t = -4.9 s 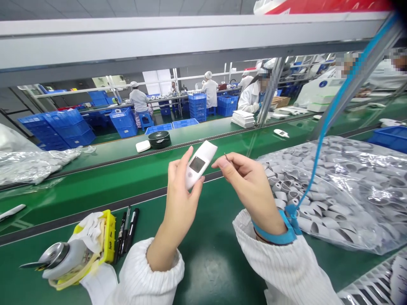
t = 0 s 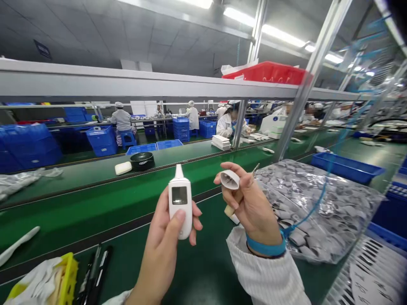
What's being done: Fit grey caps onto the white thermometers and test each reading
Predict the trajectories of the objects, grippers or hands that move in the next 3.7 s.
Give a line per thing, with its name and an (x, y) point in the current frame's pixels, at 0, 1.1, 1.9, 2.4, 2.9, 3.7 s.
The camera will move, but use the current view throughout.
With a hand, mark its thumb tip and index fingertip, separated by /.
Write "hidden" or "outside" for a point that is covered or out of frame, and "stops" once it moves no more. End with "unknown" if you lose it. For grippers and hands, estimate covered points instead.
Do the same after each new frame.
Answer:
white thermometer: (180, 203) (204, 217) (201, 213) (193, 208) (173, 202) (182, 214)
grey probe cap: (230, 179) (213, 190) (208, 189) (202, 186) (172, 179) (189, 184)
thin metal pry tool: (249, 178) (239, 191) (230, 196) (225, 196) (187, 199) (191, 204)
left hand: (185, 200)/(184, 186) (216, 221)/(196, 187) (212, 215)/(202, 224) (205, 208)/(187, 192) (173, 197)/(182, 197) (185, 215)/(188, 183)
right hand: (247, 169)/(223, 170) (213, 179)/(208, 178) (207, 181)/(200, 179) (212, 187)/(200, 175) (187, 197)/(194, 209) (190, 200)/(183, 206)

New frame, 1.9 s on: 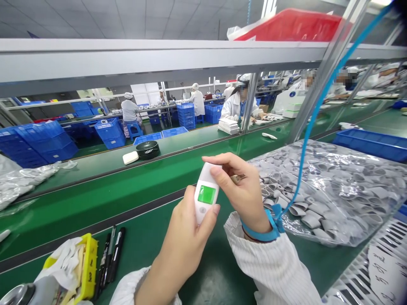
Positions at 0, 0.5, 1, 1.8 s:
white thermometer: (205, 197) (196, 193) (173, 187) (185, 199)
grey probe cap: (211, 172) (205, 169) (171, 163) (191, 169)
thin metal pry tool: (237, 178) (231, 178) (189, 184) (192, 189)
left hand: (217, 199)/(207, 209) (209, 193)/(189, 177) (173, 181)/(183, 181) (187, 199)/(190, 167)
right hand: (209, 163)/(202, 162) (214, 169)/(202, 157) (189, 181)/(197, 193) (191, 185)/(184, 191)

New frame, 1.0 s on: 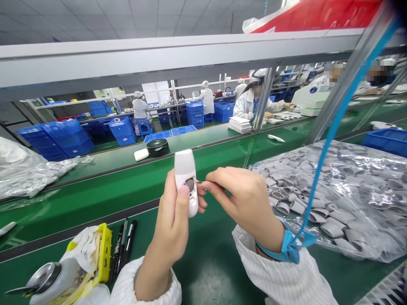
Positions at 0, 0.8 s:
white thermometer: (186, 185) (197, 197)
grey probe cap: (184, 160) (203, 167)
left hand: (186, 179)/(196, 179) (200, 198)/(202, 165)
right hand: (201, 180)/(209, 192) (204, 183)/(197, 189)

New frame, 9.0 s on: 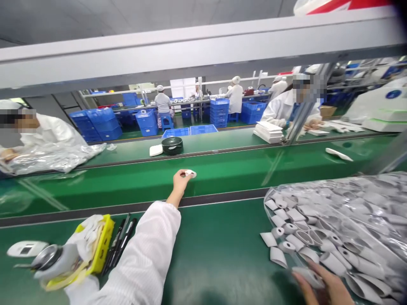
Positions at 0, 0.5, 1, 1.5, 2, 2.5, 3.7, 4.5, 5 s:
white thermometer: (189, 174) (158, 202) (185, 249) (193, 248) (196, 254) (204, 238) (186, 223) (163, 222) (169, 223)
grey probe cap: (283, 259) (260, 237) (223, 202) (208, 217) (211, 220) (213, 217) (197, 194) (169, 188) (181, 190)
thin metal pry tool: hidden hidden (229, 236) hidden hidden hidden (226, 230) (185, 219) (183, 218)
left hand: (191, 168)/(189, 167) (155, 189)/(171, 176) (198, 275)/(193, 196) (209, 267)/(193, 194) (196, 272)/(180, 189) (221, 264)/(213, 227) (195, 230)/(187, 199) (161, 211)/(174, 195) (169, 209)/(184, 191)

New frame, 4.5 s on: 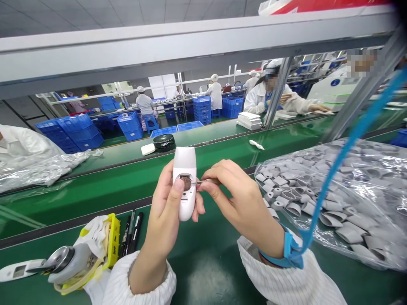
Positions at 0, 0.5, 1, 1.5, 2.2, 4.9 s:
white thermometer: (185, 185) (188, 188) (185, 183) (184, 186) (192, 192) outside
grey probe cap: (185, 157) (193, 161) (186, 158) (189, 161) (194, 163) hidden
thin metal pry tool: (201, 182) (199, 182) (201, 179) (196, 185) (213, 190) hidden
left hand: (183, 174)/(189, 164) (187, 174)/(194, 163) (186, 177)/(182, 154) (188, 174)/(190, 161) (199, 194)/(189, 155) (21, 250)/outside
right hand: (203, 180)/(204, 188) (200, 181)/(205, 193) (200, 178)/(208, 189) (194, 185)/(196, 192) (208, 189)/(201, 191) unknown

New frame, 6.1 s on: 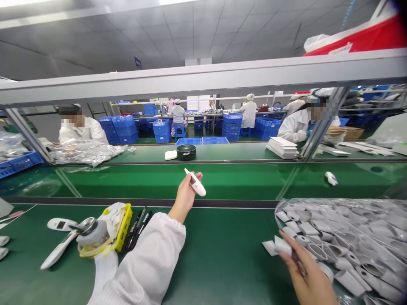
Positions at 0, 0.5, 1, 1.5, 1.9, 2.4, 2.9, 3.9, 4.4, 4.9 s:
white thermometer: (196, 183) (186, 211) (208, 228) (209, 223) (209, 216) (209, 215) (188, 203) (196, 217) (192, 205) (204, 207)
grey probe cap: (282, 246) (257, 199) (230, 193) (222, 197) (221, 195) (219, 194) (191, 175) (209, 189) (200, 183) (212, 187)
thin metal pry tool: hidden (284, 225) (260, 219) (254, 227) (248, 228) (245, 220) (210, 204) (210, 213) (197, 229) (216, 207)
left hand: (194, 170)/(197, 171) (196, 210)/(200, 185) (224, 241)/(212, 184) (223, 234)/(211, 185) (219, 223)/(206, 224) (219, 223)/(205, 228) (186, 190)/(202, 185) (196, 221)/(207, 180) (198, 216)/(193, 175) (201, 219)/(206, 177)
right hand: (282, 249)/(276, 235) (269, 192)/(257, 192) (232, 193)/(229, 180) (223, 197)/(218, 182) (219, 197)/(214, 180) (216, 194)/(214, 179) (213, 199)/(214, 220) (208, 210)/(198, 209) (193, 216)/(188, 217) (187, 210)/(204, 200)

